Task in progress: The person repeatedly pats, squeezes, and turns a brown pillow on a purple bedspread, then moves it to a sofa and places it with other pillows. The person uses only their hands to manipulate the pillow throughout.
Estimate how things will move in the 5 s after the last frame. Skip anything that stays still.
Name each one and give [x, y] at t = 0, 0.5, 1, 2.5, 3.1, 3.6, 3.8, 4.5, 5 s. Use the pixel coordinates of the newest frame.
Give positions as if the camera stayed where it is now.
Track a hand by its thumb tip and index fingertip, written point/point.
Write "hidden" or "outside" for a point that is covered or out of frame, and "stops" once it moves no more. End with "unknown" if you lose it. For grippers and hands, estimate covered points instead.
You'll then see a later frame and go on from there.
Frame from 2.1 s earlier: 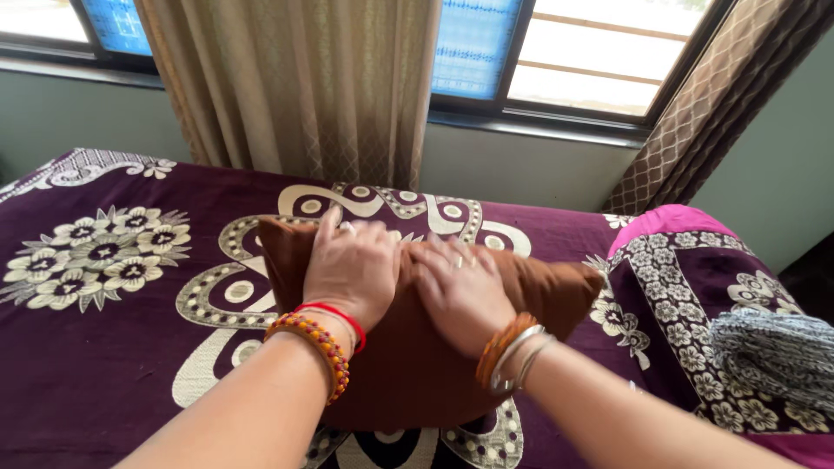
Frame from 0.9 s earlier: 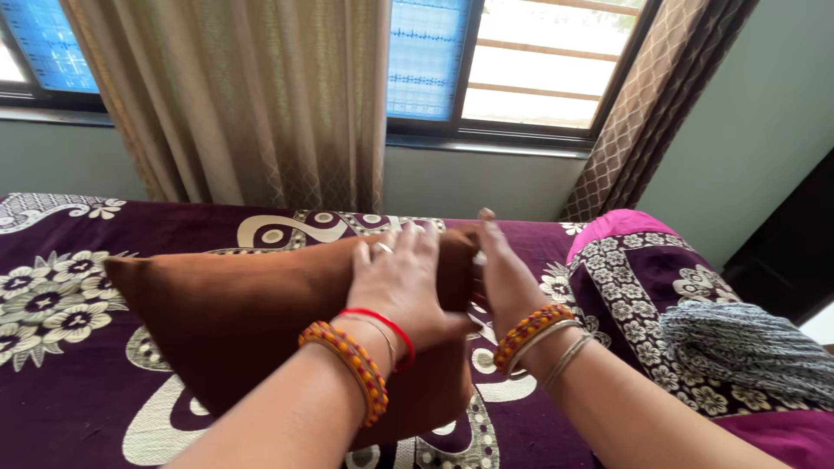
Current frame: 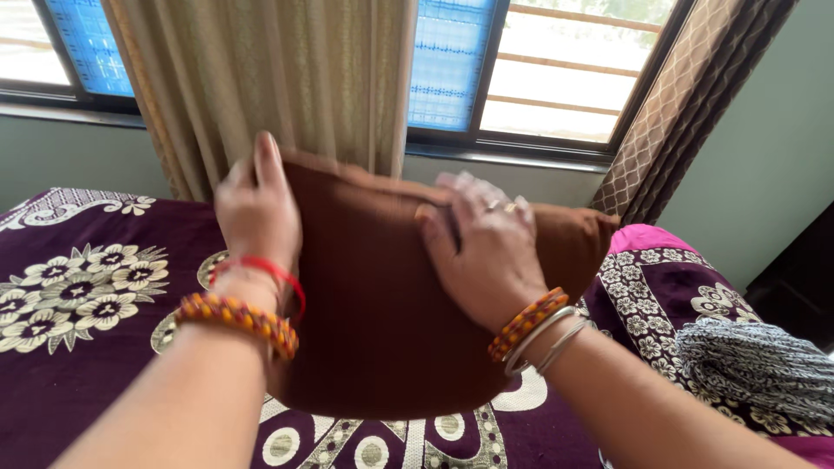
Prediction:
brown square pillow: [397, 287] [419, 354] [416, 371] [329, 343] [353, 350] [331, 386] [329, 434] [327, 430] [341, 440]
left hand: [276, 148]/[279, 145] [414, 276]/[400, 263] [414, 298]/[401, 285] [422, 243]/[387, 234] [258, 173]/[247, 201] [300, 318]/[261, 293] [297, 222]/[262, 189] [333, 352]/[327, 308] [309, 366]/[225, 345]
right hand: [426, 222]/[445, 190] [437, 240]/[449, 203] [429, 310]/[428, 285] [463, 285]/[440, 268] [411, 231]/[418, 233] [363, 316]/[367, 279] [370, 208]/[382, 169] [330, 357]/[335, 312] [276, 323]/[291, 299]

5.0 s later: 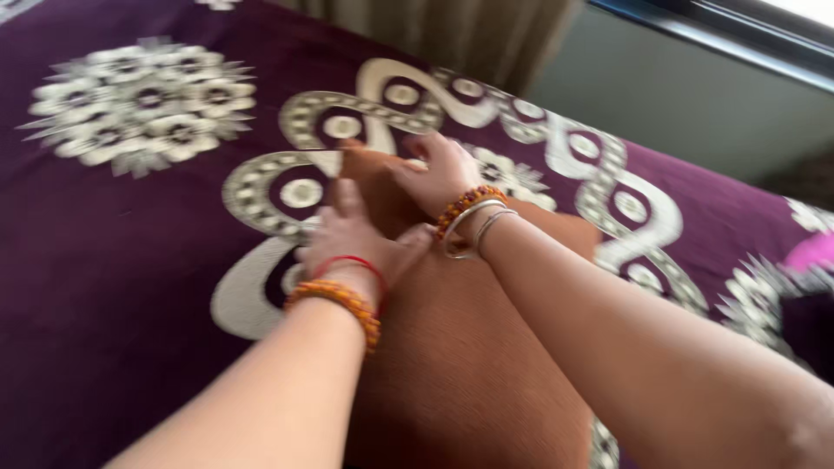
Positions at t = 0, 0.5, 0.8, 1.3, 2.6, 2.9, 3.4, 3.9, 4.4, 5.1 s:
brown square pillow: [456, 332] [467, 325] [435, 313] [531, 140] [530, 301] [500, 328] [491, 287] [557, 237] [538, 276] [507, 267]
left hand: [425, 233]/[334, 179] [438, 250]/[349, 192] [325, 176]/[296, 223] outside/[295, 43] [615, 85]/[610, 0] [461, 212]/[423, 174] [324, 199]/[331, 241] [382, 97]/[381, 106] [506, 69]/[476, 75] [414, 62]/[357, 51]
right hand: [393, 170]/[414, 147] [492, 168]/[489, 166] [587, 240]/[556, 275] [709, 167]/[654, 174] [616, 106]/[671, 41] [550, 231]/[564, 211] [624, 219]/[603, 247] [542, 103]/[545, 117] unknown

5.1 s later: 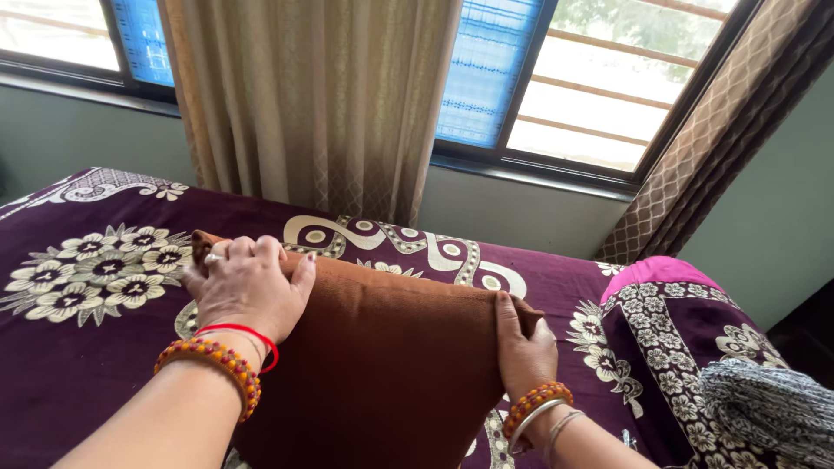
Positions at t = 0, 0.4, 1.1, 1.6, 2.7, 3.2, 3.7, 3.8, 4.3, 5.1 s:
brown square pillow: [371, 358] [401, 305] [401, 356] [411, 342] [295, 331] [189, 388] [164, 428] [168, 441] [231, 351] [362, 368]
left hand: [310, 257]/[274, 254] [248, 221]/[234, 237] [341, 247]/[338, 243] [395, 275]/[394, 267] [359, 216]/[310, 196] [38, 261]/outside [6, 329]/[5, 354] outside/[16, 349] [61, 159]/[114, 190] [374, 296]/[369, 290]
right hand: [505, 291]/[506, 306] [481, 135]/[482, 150] [498, 78]/[549, 37] [448, 281]/[442, 270] [426, 203]/[371, 212] [337, 25]/[331, 1] [203, 336]/[200, 290] [179, 376]/[172, 320] [424, 264]/[443, 285] [480, 155]/[524, 106]

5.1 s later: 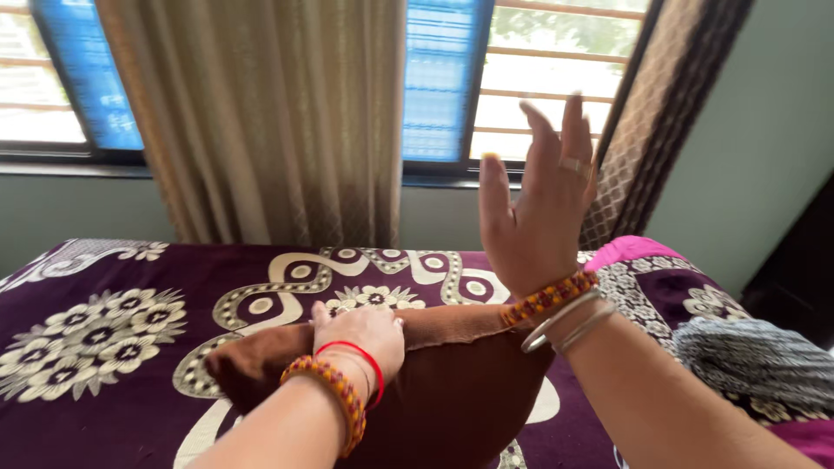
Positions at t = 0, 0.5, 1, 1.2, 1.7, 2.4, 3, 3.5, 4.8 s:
brown square pillow: [397, 388] [401, 383] [372, 370] [351, 373] [399, 311] [437, 367] [445, 374] [458, 375] [439, 341]
left hand: [395, 316]/[387, 312] [398, 307]/[385, 317] [485, 335]/[451, 302] [501, 339]/[463, 287] [416, 162]/[401, 173] [392, 271]/[377, 243] [415, 295]/[412, 298] [450, 297]/[429, 286] [328, 233]/[351, 258]
right hand: [494, 173]/[530, 125] [455, 311]/[458, 297] [546, 282]/[512, 304] [516, 253]/[480, 284] [517, 183]/[511, 180] [447, 278]/[466, 255] [466, 309]/[468, 282] [622, 296]/[593, 310] [455, 284]/[470, 252]

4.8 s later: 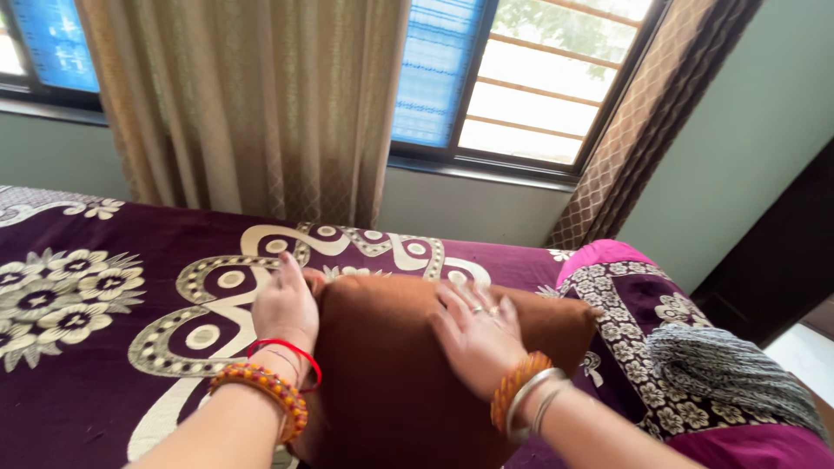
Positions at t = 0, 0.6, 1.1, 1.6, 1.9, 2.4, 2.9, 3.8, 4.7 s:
brown square pillow: [417, 371] [426, 401] [429, 377] [443, 335] [432, 379] [449, 385] [447, 358] [422, 412] outside
left hand: [290, 237]/[316, 265] [417, 303]/[417, 296] [277, 265]/[279, 268] [359, 230]/[328, 225] [401, 348]/[363, 326] [448, 311]/[433, 274] [448, 261]/[429, 227] [332, 416]/[283, 451] [351, 413]/[335, 400]
right hand: [435, 302]/[452, 264] [486, 259]/[488, 229] [597, 307]/[576, 308] [564, 221]/[532, 234] [465, 353]/[464, 337] [452, 306]/[477, 274] [442, 262]/[447, 236] [539, 406]/[527, 431] [520, 413]/[489, 389]

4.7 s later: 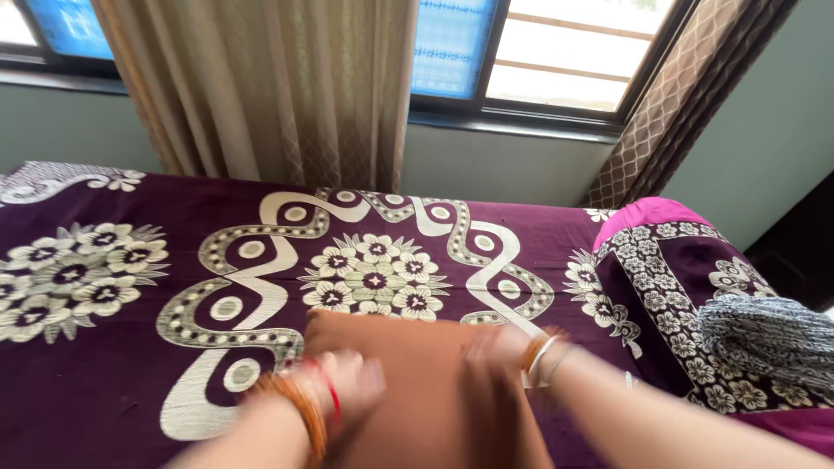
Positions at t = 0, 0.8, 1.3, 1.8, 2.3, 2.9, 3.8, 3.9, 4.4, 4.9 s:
brown square pillow: [417, 404] [428, 397] [426, 419] [410, 417] [406, 414] [385, 337] [325, 332] [327, 325] [300, 357] [277, 357]
left hand: [347, 343]/[335, 332] [425, 314]/[405, 282] [420, 366]/[399, 329] [423, 428]/[414, 366] [315, 370]/[272, 384] [207, 236]/[232, 253] [338, 251]/[338, 253] [339, 248]/[337, 249] [319, 270]/[326, 258] [196, 201]/[176, 220]
right hand: [513, 355]/[486, 332] [444, 310]/[456, 279] [450, 371]/[458, 334] [452, 429]/[456, 373] [508, 354]/[484, 369] [564, 246]/[522, 246] [375, 277]/[377, 229] [405, 258]/[400, 216] [341, 279]/[341, 234] [205, 310]/[237, 209]

